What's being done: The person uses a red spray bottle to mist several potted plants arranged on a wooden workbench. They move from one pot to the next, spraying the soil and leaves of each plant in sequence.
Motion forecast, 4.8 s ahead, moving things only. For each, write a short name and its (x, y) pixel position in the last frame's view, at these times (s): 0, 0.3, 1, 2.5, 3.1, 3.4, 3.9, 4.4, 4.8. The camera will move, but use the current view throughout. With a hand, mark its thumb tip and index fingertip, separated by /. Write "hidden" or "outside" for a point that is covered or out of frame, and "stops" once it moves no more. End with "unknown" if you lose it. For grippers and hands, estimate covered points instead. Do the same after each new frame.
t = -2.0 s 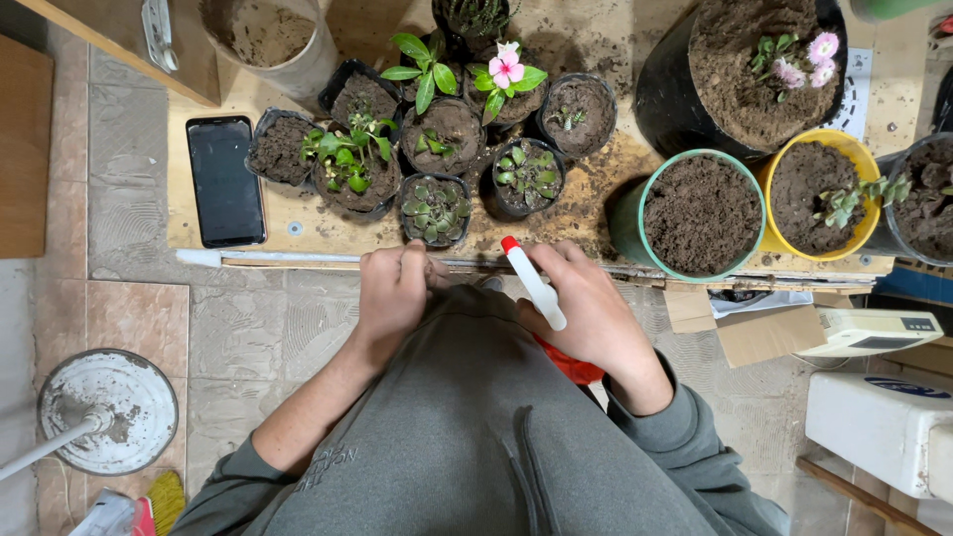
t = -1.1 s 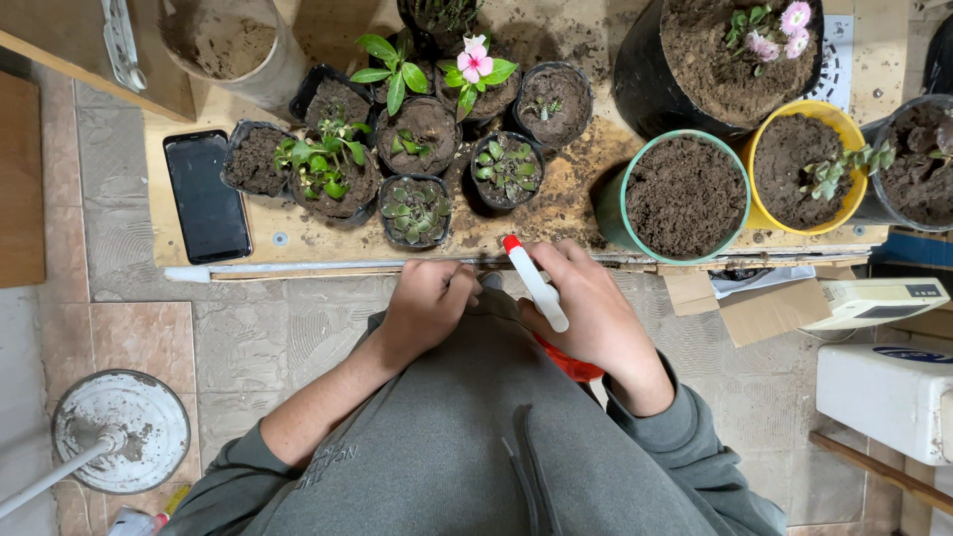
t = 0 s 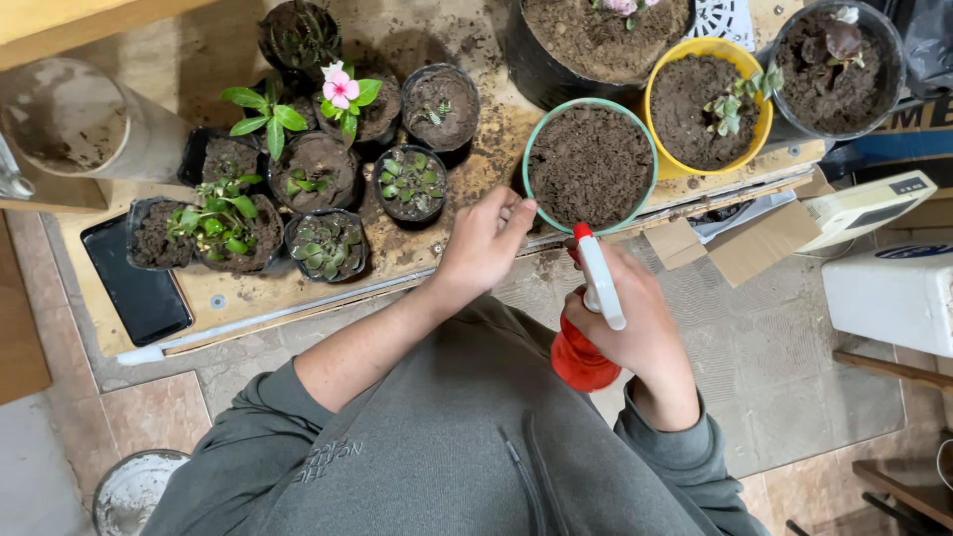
red spray bottle with white trigger head: (593, 316) (609, 315) (616, 303) (619, 306) (625, 288) (630, 290) (638, 285) (637, 290) (622, 302)
green pot of soil: (590, 167) (590, 165) (577, 170) outside outside outside outside outside outside
left hand: (527, 207)/(523, 219) (551, 200)/(538, 231) (530, 223)/(530, 248) (448, 61)/(457, 104) (450, 11)/(457, 53) outside/(451, 9) outside outside outside
right hand: (567, 304)/(576, 263) (582, 298)/(591, 262) (588, 300)/(595, 259) (592, 295)/(587, 273) (591, 271)/(580, 238) (601, 278)/(580, 234) (615, 288)/(589, 223) (617, 289)/(585, 228) (608, 297)/(595, 261)

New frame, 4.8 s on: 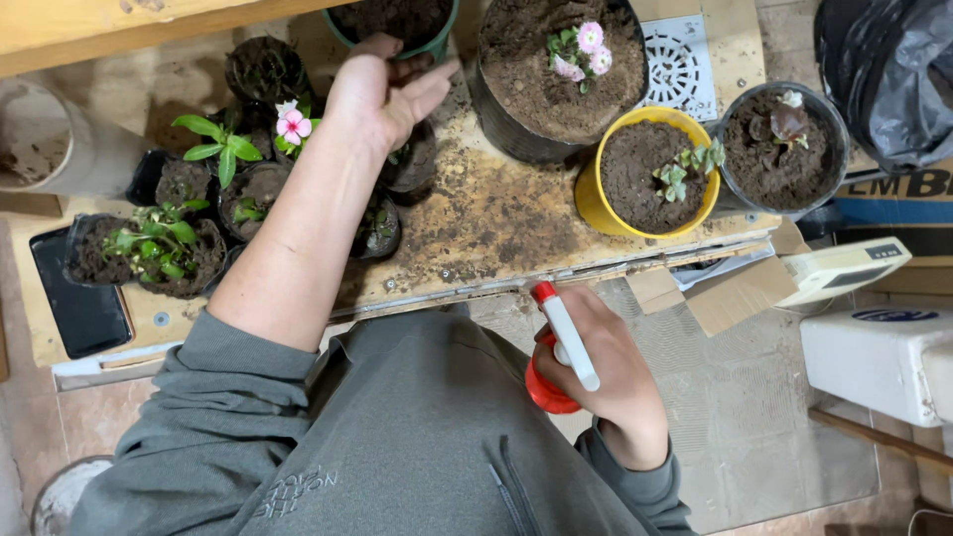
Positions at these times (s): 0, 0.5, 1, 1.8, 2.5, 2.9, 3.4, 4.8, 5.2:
red spray bottle with white trigger head: (561, 357) (507, 348) (555, 318) (599, 301) (592, 289) (600, 294) (598, 296) (598, 311) (594, 312)
large black pot with pink flowers: (560, 73) (560, 73) (560, 73) (560, 61) (556, 70) (528, 118) (518, 145) stops
left hand: (391, 47)/(403, 43) (416, 47)/(417, 51) (461, 85)/(485, 94) (554, 128)/(562, 161) (531, 146)/(554, 178) (515, 198)/(537, 232) (509, 238)/(529, 273) (571, 267)/(571, 255) (578, 281)/(565, 254)
right hand: (548, 351)/(539, 314) (499, 332)/(495, 271) (537, 300)/(538, 258) (580, 291)/(575, 251) (576, 276)/(575, 235) (579, 280)/(579, 235) (584, 282)/(579, 234) (555, 270)/(562, 260) (563, 275)/(567, 269)

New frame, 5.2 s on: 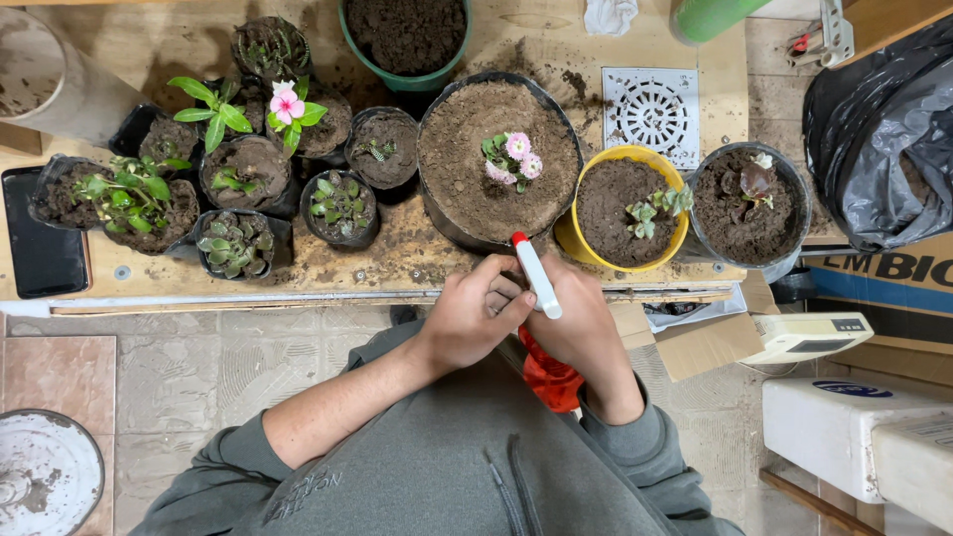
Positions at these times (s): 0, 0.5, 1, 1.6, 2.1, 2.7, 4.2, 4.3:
red spray bottle with white trigger head: (548, 333) (542, 332) (537, 331) (529, 332) (528, 335) (551, 341) (577, 323) (577, 324)
left hand: (534, 300)/(528, 272) (529, 299)/(520, 267) (518, 297)/(513, 262) (504, 286)/(504, 260) (506, 289)/(508, 264) (532, 297)/(533, 266) (565, 264)/(566, 244) (567, 264)/(566, 244)
right hand: (523, 292)/(529, 287) (515, 294)/(517, 281) (507, 290)/(512, 279) (502, 289)/(508, 277) (502, 289)/(512, 283) (525, 293)/(533, 283) (557, 261)/(567, 274) (559, 262)/(567, 274)

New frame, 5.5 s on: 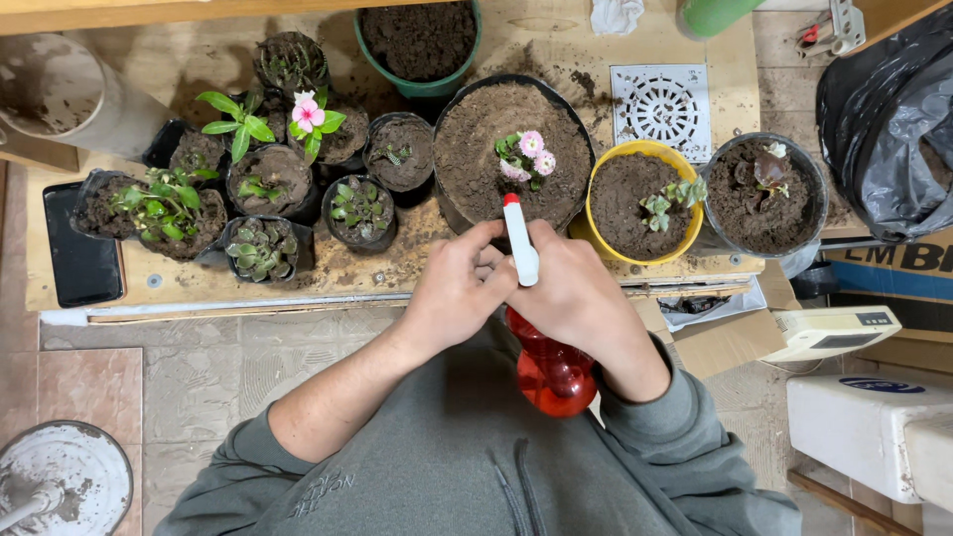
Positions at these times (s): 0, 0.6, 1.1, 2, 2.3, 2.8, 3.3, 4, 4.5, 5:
red spray bottle with white trigger head: (539, 328) (494, 316) (494, 315) (436, 297) (420, 296) (416, 297) (413, 301) (410, 302) (392, 288) (382, 230)
left hand: (511, 261)/(519, 229) (474, 264)/(476, 227) (508, 289)/(480, 232) (466, 216)/(451, 198) (466, 214)/(447, 206) (476, 216)/(458, 215) (475, 217)/(456, 221) (474, 216)/(454, 220) (465, 201)/(448, 213) (470, 143)/(457, 169)
right hand: (507, 271)/(520, 255) (454, 265)/(476, 241) (463, 311)/(481, 222) (410, 339)/(473, 219) (433, 358)/(450, 263) (413, 343)/(413, 300) (427, 317)/(422, 318) (427, 316)/(423, 319) (434, 307)/(424, 305) (438, 314)/(425, 302)

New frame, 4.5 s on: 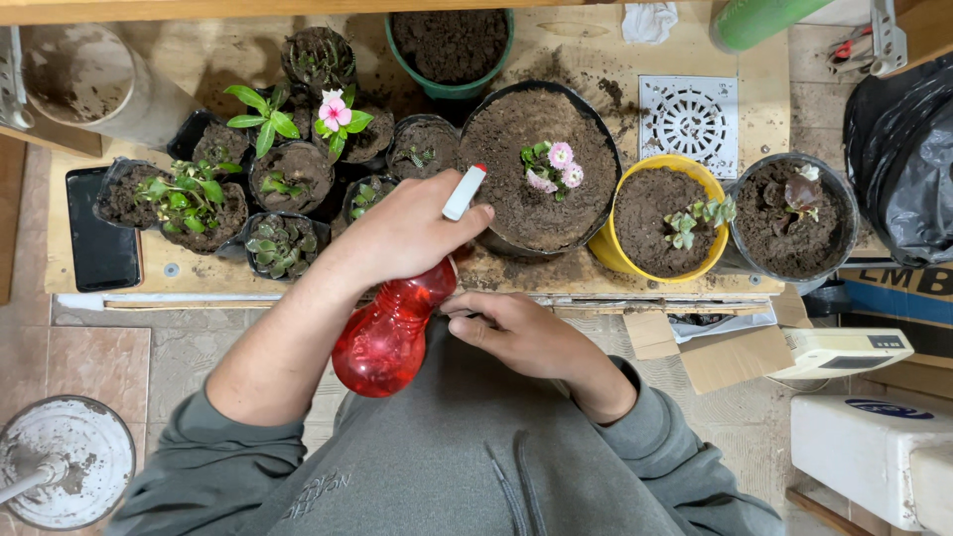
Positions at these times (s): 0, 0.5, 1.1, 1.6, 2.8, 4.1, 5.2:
red spray bottle with white trigger head: (410, 293) (401, 233) (416, 209) (418, 203) (394, 307) (413, 308) (396, 225)
left hand: (489, 210)/(469, 219) (497, 151)/(481, 175) (517, 134)/(498, 153) (518, 126)/(497, 147) (510, 241)/(488, 257) (529, 255)/(500, 268) (505, 158)/(491, 177)
right hand: (451, 315)/(439, 311) (454, 322)/(441, 308) (465, 328)/(448, 313) (470, 329)/(453, 316) (456, 340)/(442, 330) (474, 341)/(456, 330) (473, 337)/(453, 324)

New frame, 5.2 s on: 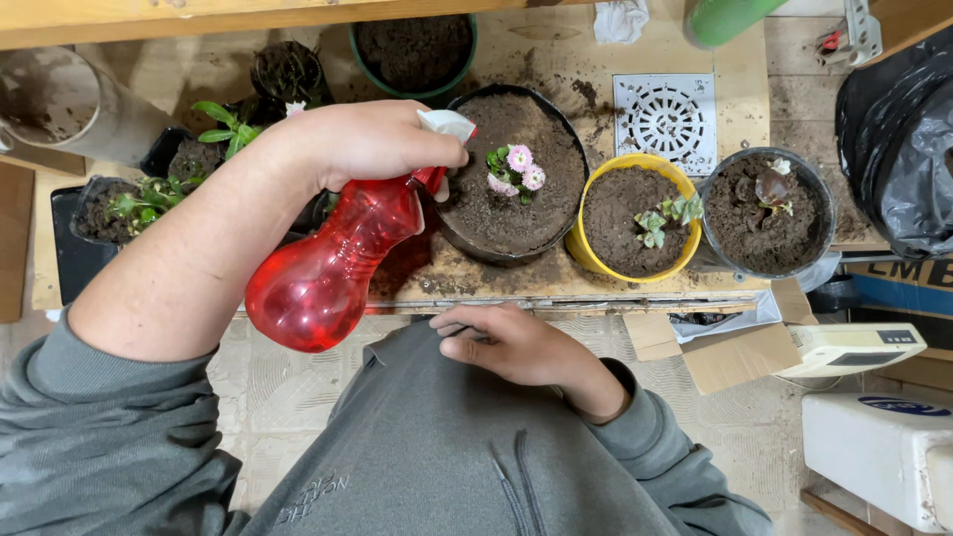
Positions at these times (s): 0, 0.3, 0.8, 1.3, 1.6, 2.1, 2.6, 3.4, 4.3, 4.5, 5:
red spray bottle with white trigger head: (360, 231) (379, 202) (394, 192) (391, 195) (391, 195) (388, 194) (373, 212) (505, 307) (588, 335) (584, 339) (581, 342)
left hand: (467, 160)/(456, 180) (480, 141)/(464, 174) (497, 135)/(473, 156) (499, 134)/(475, 161) (494, 138)/(475, 162) (489, 135)/(472, 162) (479, 143)/(461, 167) (562, 260)/(542, 211) (583, 344)/(563, 266) (528, 309)/(531, 294) (456, 287)/(454, 297)
right hand: (444, 340)/(428, 327) (451, 339)/(436, 322) (452, 335)/(439, 319) (451, 335)/(438, 320) (450, 336)/(439, 321) (451, 337)/(438, 320) (451, 346)/(438, 330) (527, 341)/(555, 257) (575, 305)/(571, 257) (576, 305)/(566, 276) (571, 299)/(572, 292)

